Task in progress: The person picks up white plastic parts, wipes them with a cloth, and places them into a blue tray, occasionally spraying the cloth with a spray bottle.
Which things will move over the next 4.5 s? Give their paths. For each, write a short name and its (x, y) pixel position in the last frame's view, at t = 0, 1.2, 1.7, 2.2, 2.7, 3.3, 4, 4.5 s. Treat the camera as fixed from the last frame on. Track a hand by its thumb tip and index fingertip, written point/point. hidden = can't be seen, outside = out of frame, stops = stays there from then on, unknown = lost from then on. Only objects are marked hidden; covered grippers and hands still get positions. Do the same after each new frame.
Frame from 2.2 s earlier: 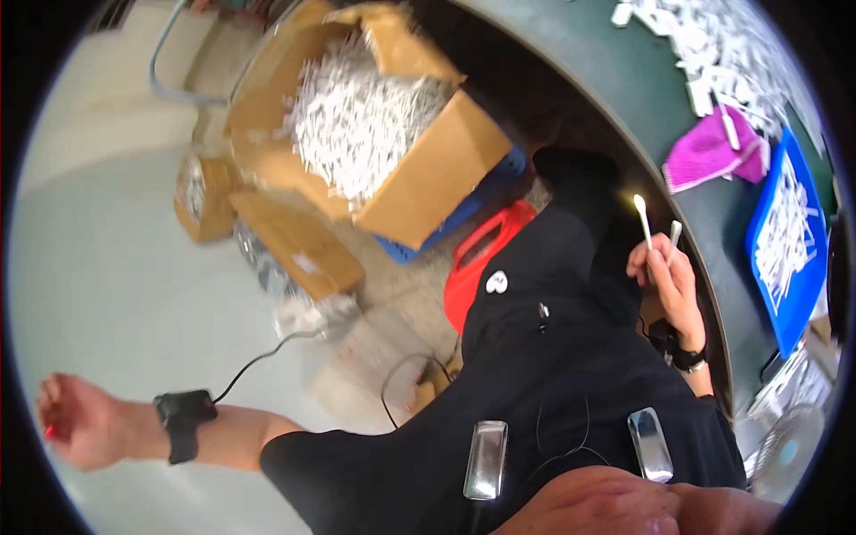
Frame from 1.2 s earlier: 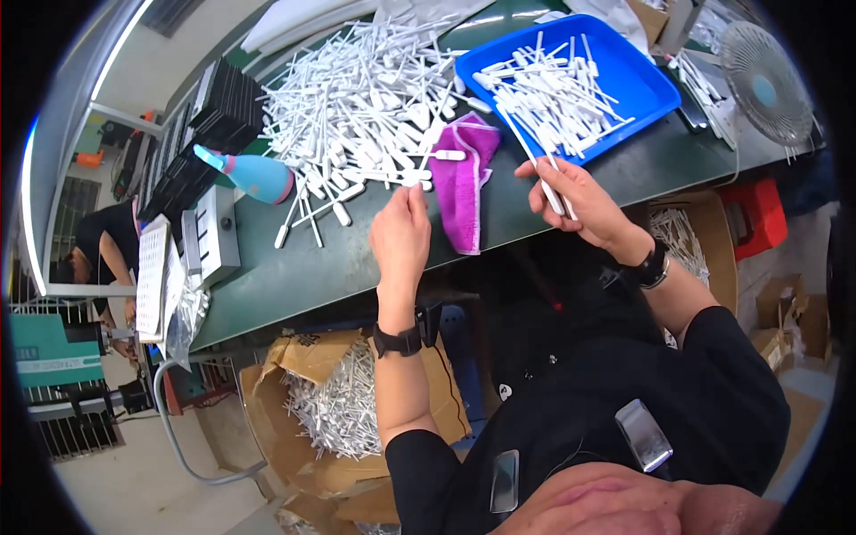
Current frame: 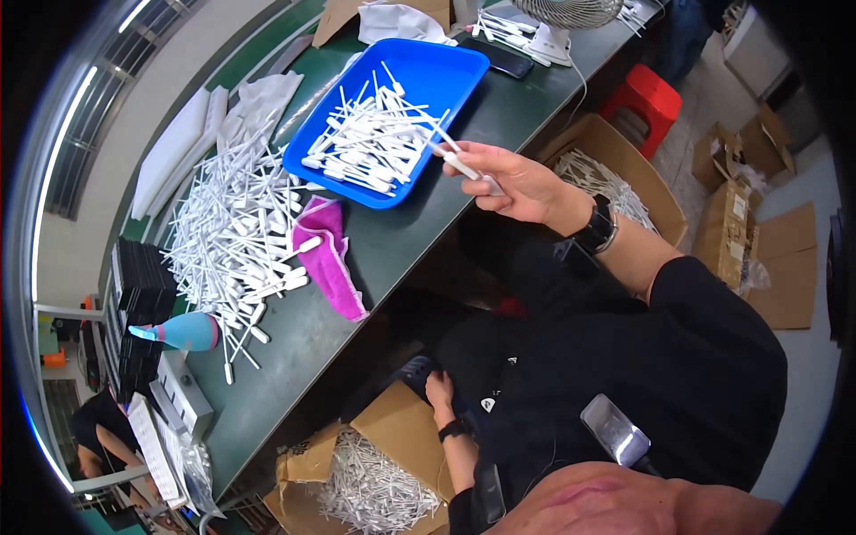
magenta cleaning cloth: (328, 257) (328, 257) (328, 257) (328, 257) (328, 257) (328, 257) (328, 257) (310, 180)
white plastic stick part: (444, 154) (381, 112) (434, 133) (337, 272) (355, 234) (311, 262) (293, 278) (280, 246)
white plastic stick part: (464, 156) (398, 93) (462, 125) (356, 258) (381, 234) (356, 211) (336, 213) (339, 207)
left hand: (442, 368)/(442, 367) (425, 269)/(430, 268) (393, 353)/(399, 349) (359, 336)/(365, 328) (379, 264)/(382, 253) (314, 282)/(327, 262) (295, 285)/(298, 271) (292, 267)/(295, 250)
right hand: (472, 156)/(449, 150) (384, 103)/(378, 122) (437, 128)/(418, 136) (353, 278)/(349, 279) (385, 241)/(373, 249) (383, 240)/(361, 216) (368, 248)/(333, 249) (319, 185)/(307, 166)

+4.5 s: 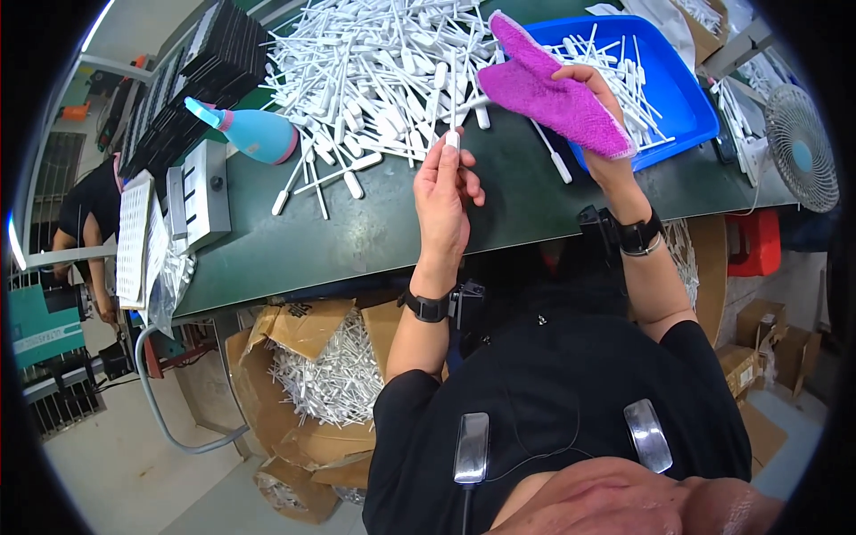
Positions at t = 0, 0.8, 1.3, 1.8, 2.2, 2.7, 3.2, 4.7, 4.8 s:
magenta cleaning cloth: (555, 94) (660, 89) (639, 93) (719, 149) (705, 193) (674, 187) (643, 187) (532, 204) (555, 193)
white plastic stick part: (452, 118) (581, 165) (579, 149) (554, 132) hidden hidden hidden hidden hidden
white plastic stick part: (550, 150) (550, 150) (550, 150) (550, 150) (550, 150) (544, 141) (496, 146) hidden hidden
left hand: (454, 150)/(462, 133) (557, 194)/(569, 194) (553, 167)/(562, 164) (537, 153)/(555, 160) (600, 142)/(585, 127) (558, 179)/(549, 152) (492, 177)/(493, 163) (502, 192)/(510, 187) (545, 212)/(540, 205)
right hand: (558, 105)/(557, 76) (637, 84)/(612, 77) (660, 94)/(636, 72) (728, 157)/(714, 128) (721, 180)/(698, 147) (687, 178)/(682, 147) (669, 163)/(642, 138) (542, 159)/(531, 133) (565, 161)/(556, 140)

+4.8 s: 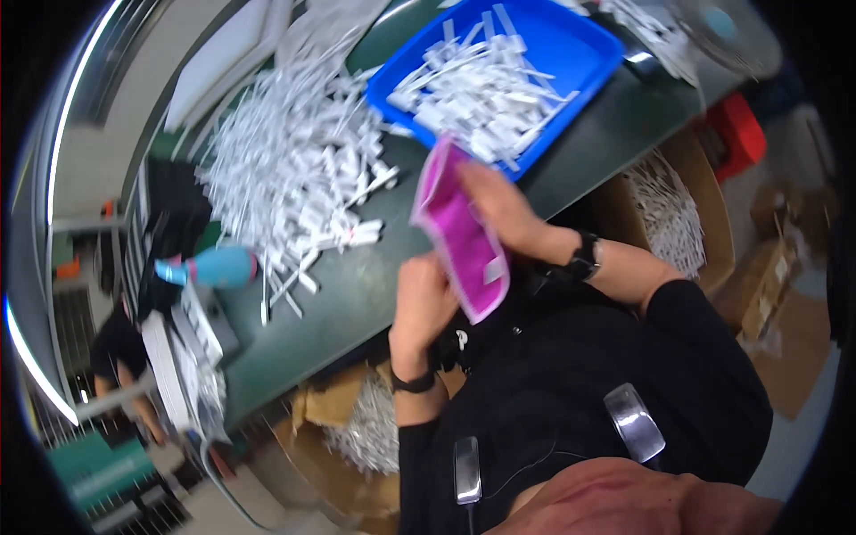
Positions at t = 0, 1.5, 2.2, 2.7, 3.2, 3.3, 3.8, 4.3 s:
magenta cleaning cloth: (459, 227) (509, 250) (492, 236) (487, 235) (473, 223) (472, 217) (508, 177) (426, 221)
white plastic stick part: hidden (315, 163) (353, 232) (348, 243) (358, 246) (359, 247) (357, 248) hidden
left hand: (457, 249)/(455, 241) (327, 164)/(316, 174) (350, 241)/(334, 215) (344, 252)/(342, 229) (354, 254)/(357, 233) (357, 254)/(359, 233) (357, 261)/(359, 235) (465, 265)/(464, 254)
right hand: (456, 192)/(442, 175) (497, 218)/(481, 232) (488, 208)/(471, 218) (494, 204)/(470, 214) (492, 175)/(457, 182) (492, 171)/(456, 177) (515, 165)/(476, 177) (419, 180)/(399, 180)

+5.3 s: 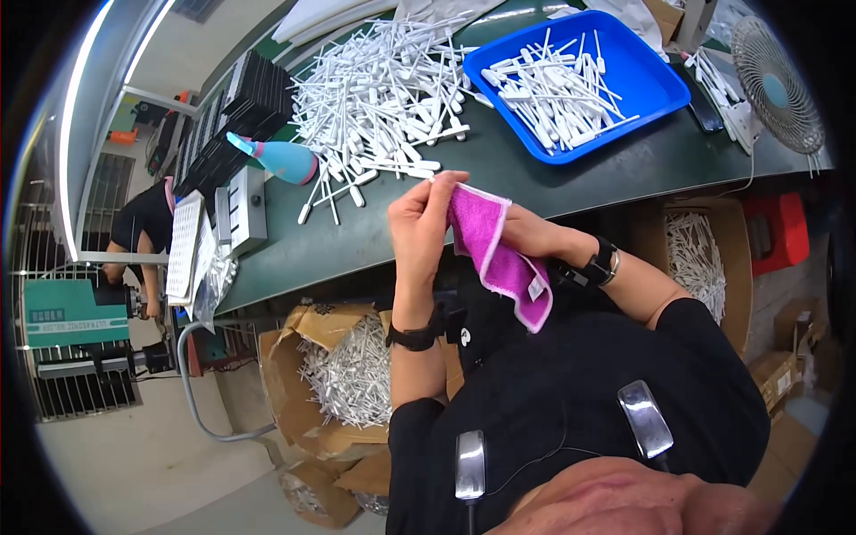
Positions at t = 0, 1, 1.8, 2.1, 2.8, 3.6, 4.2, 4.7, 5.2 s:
magenta cleaning cloth: (498, 251) (578, 220) (523, 198) (517, 197) (469, 156) (440, 148) (472, 145) (479, 175) (497, 189)
white plastic stick part: hidden hidden (409, 139) (406, 148) (480, 155) (464, 169) (477, 182) (475, 144) (459, 135)
left hand: (433, 179)/(445, 183) (485, 123)/(478, 110) (416, 160)/(409, 141) (408, 169)/(399, 150) (461, 179)/(463, 172) (473, 193)/(472, 191) (471, 207)/(486, 218) (438, 171)/(447, 184) (449, 118)/(462, 122)
right hand: (473, 214)/(455, 220) (564, 197)/(572, 217) (514, 159)/(495, 170) (510, 160)/(490, 169) (493, 131)/(469, 147) (461, 129)/(452, 136) (467, 108)/(453, 134) (467, 145)/(458, 164) (491, 148)/(482, 169)

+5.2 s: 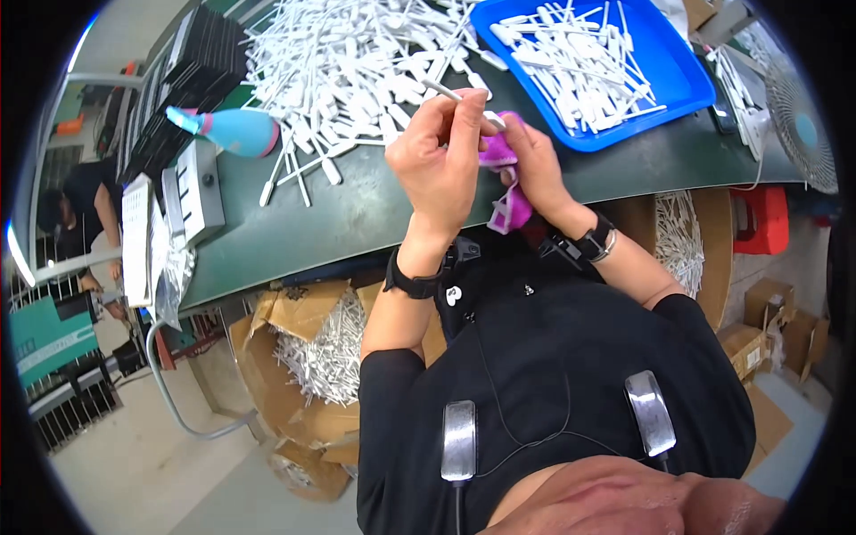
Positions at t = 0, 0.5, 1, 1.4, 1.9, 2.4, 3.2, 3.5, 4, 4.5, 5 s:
magenta cleaning cloth: (506, 171) (503, 146) (519, 162) (525, 161) (523, 164) (522, 166) (517, 166) (487, 132) (475, 104) (502, 95) (455, 186)
white plastic stick part: (465, 104) (613, 137) stops
white plastic stick part: hidden hidden (407, 133) (387, 119) (394, 118) (410, 127) (413, 135) (421, 116) (472, 163) (499, 163) (430, 147)
left hand: (470, 90)/(482, 94) (459, 77)/(455, 64) (431, 143)/(420, 128) (395, 145)/(388, 134) (390, 145)/(400, 135) (404, 145)/(425, 137) (409, 148)/(424, 144) (430, 151)/(439, 151) (476, 181)/(476, 191) (500, 184)/(497, 187) (418, 124)/(435, 138)
right hand: (503, 123)/(487, 145) (526, 125)/(498, 125) (531, 121)/(502, 122) (532, 125)/(502, 126) (531, 125)/(501, 127) (531, 126)/(500, 130) (529, 127)/(499, 128) (527, 109)/(492, 109) (498, 68)/(471, 89) (507, 68)/(477, 82) (442, 154)/(441, 174)

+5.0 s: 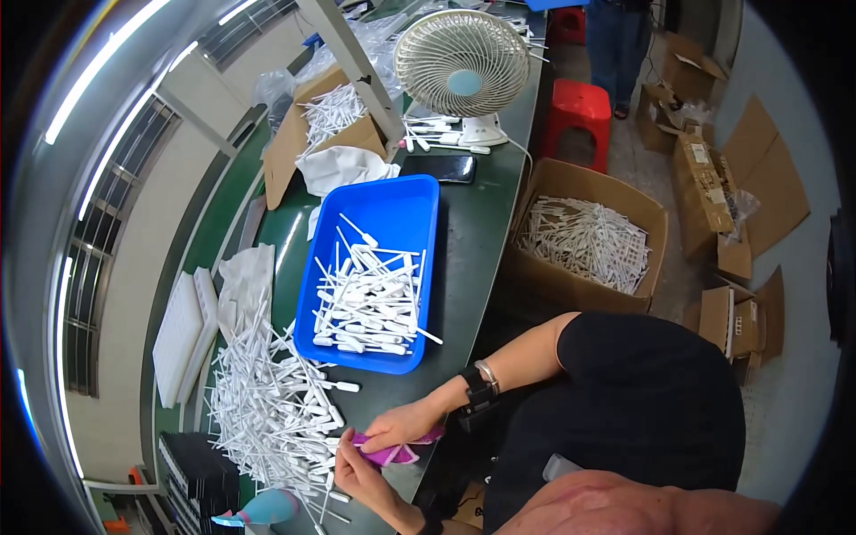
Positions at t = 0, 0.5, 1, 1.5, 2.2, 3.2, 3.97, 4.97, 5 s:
magenta cleaning cloth: (392, 451) (372, 395) (449, 396) (420, 410) (423, 409) (354, 427) (381, 469) (371, 405) (362, 415)
white plastic stick part: (358, 447) (401, 402) hidden hidden hidden hidden hidden hidden hidden
white plastic stick part: hidden hidden (340, 459) (350, 455) (334, 433) (371, 430) (343, 464) hidden hidden
left hand: (339, 444)/(356, 439) (389, 411)/(384, 403) (365, 339)/(357, 332) (354, 447)/(357, 463) (350, 455)/(352, 443) (388, 440)/(396, 437) (335, 467)/(346, 463) (371, 357)/(359, 345) (362, 367)/(351, 357)
right hand: (363, 448)/(382, 450) (367, 376)/(371, 398) (408, 380)/(414, 406) (403, 387)/(400, 410) (403, 388)/(401, 412) (343, 402)/(341, 419) (346, 448)/(364, 456) (384, 388)/(372, 399) (381, 388)/(372, 402)

